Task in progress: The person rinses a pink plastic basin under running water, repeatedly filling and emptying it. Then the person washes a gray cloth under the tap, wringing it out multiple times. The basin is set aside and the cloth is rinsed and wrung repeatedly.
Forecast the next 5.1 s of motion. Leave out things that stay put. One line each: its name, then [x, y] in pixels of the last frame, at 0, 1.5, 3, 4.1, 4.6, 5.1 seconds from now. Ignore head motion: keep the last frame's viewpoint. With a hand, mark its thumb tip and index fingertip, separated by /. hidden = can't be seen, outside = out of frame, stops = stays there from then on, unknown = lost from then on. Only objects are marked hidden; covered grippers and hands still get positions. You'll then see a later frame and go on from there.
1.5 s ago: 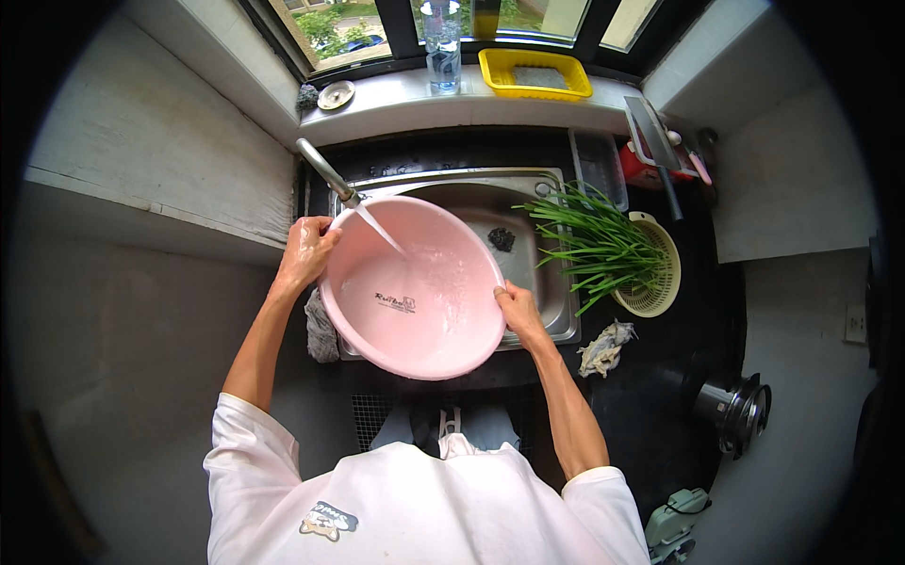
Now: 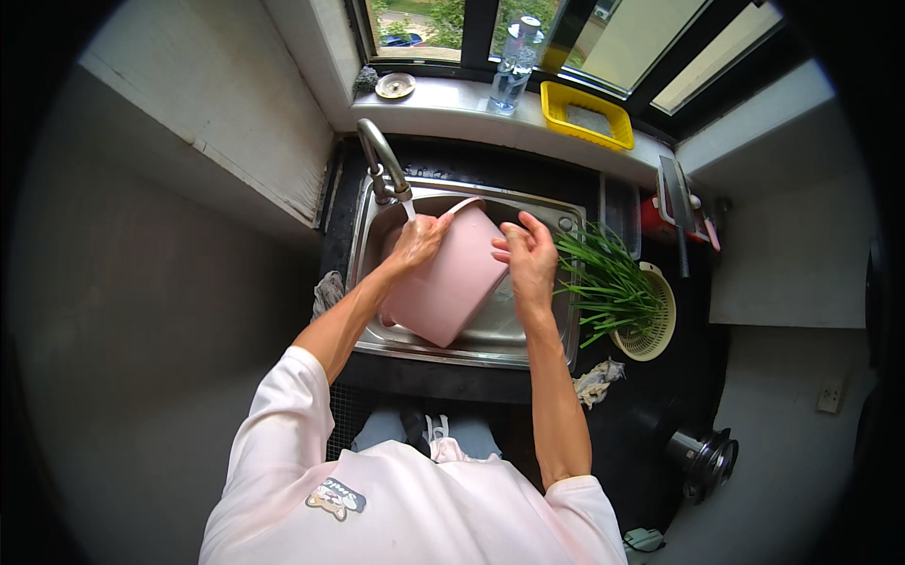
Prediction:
pink plastic basin: [444, 275] [446, 265] [453, 333] [435, 304] stops
left hand: [449, 215]/[433, 244] [379, 302]/[405, 316] [408, 378]/[415, 369] [392, 357]/[398, 349] stops
right hand: [509, 227]/[518, 216] [486, 227]/[488, 211] [399, 224]/[397, 229] [518, 267]/[532, 251] [509, 313]/[507, 315] [510, 315]/[508, 316]

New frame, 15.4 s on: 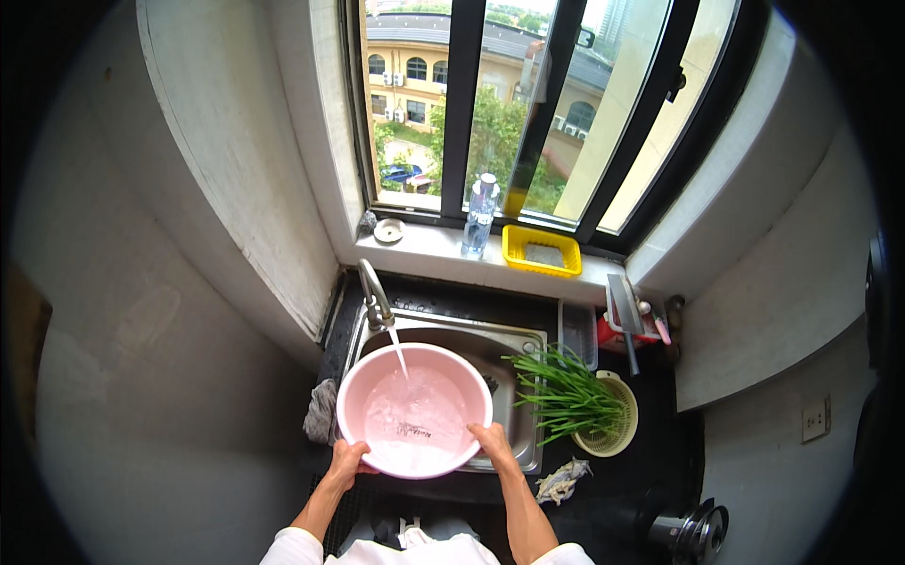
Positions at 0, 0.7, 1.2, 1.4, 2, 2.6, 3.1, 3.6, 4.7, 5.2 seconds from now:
right hand: [471, 424]/[467, 430] [471, 425]/[468, 430] [471, 424]/[469, 429] [472, 424]/[470, 428] [473, 426]/[471, 429] [468, 424]/[464, 431] [465, 425]/[460, 430] [463, 423]/[457, 428] [457, 442]/[453, 456] [462, 443]/[455, 451]

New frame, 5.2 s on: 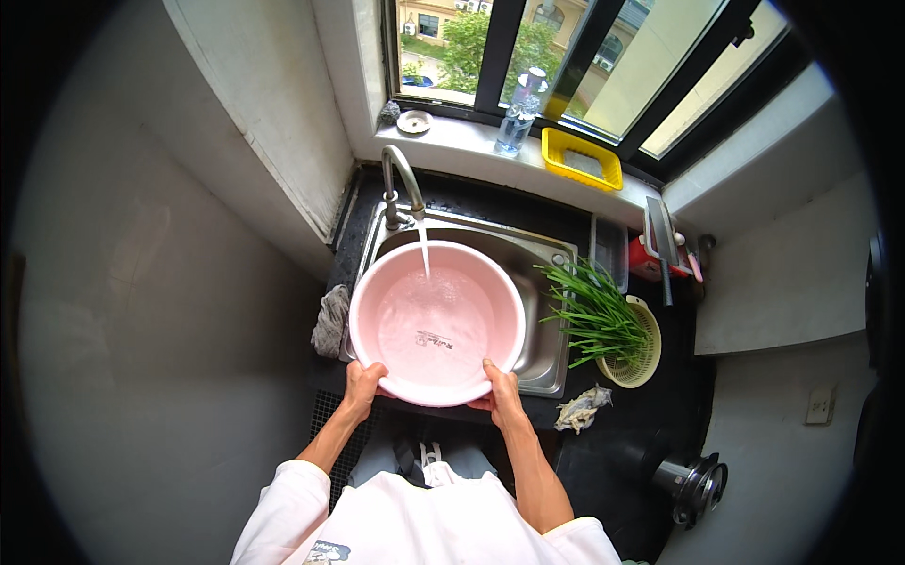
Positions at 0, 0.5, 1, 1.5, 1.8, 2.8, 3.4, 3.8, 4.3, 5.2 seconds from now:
pink plastic basin: [437, 323] [438, 324] [439, 324] [439, 323] [439, 323] [437, 323] [437, 329] [453, 355] [463, 369] [445, 337]
left hand: [384, 367]/[390, 367] [387, 371]/[392, 367] [389, 373]/[395, 371] [389, 371]/[396, 367] [390, 370]/[398, 366] [390, 365]/[394, 365] [367, 269]/[360, 262] [446, 246]/[449, 247] [440, 230]/[431, 247] [398, 233]/[395, 238]
right hand: [487, 359]/[476, 368] [485, 360]/[478, 368] [492, 357]/[481, 367] [486, 361]/[479, 367] [488, 359]/[480, 362] [484, 369]/[478, 371] [481, 380]/[475, 382] [490, 415]/[485, 413] [499, 430]/[495, 425] [486, 393]/[478, 390]

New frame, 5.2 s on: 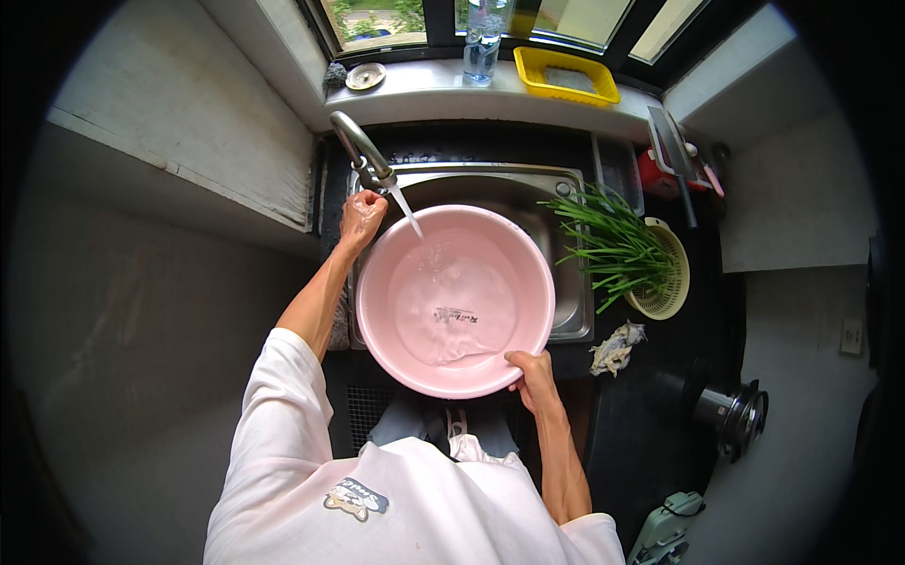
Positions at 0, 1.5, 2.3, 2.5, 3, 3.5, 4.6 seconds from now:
left hand: [381, 198]/[379, 204] [427, 204]/[414, 210] [411, 206]/[408, 225] [392, 206]/[391, 219] [382, 196]/[382, 205] [379, 193]/[380, 203] [394, 210]/[377, 236]

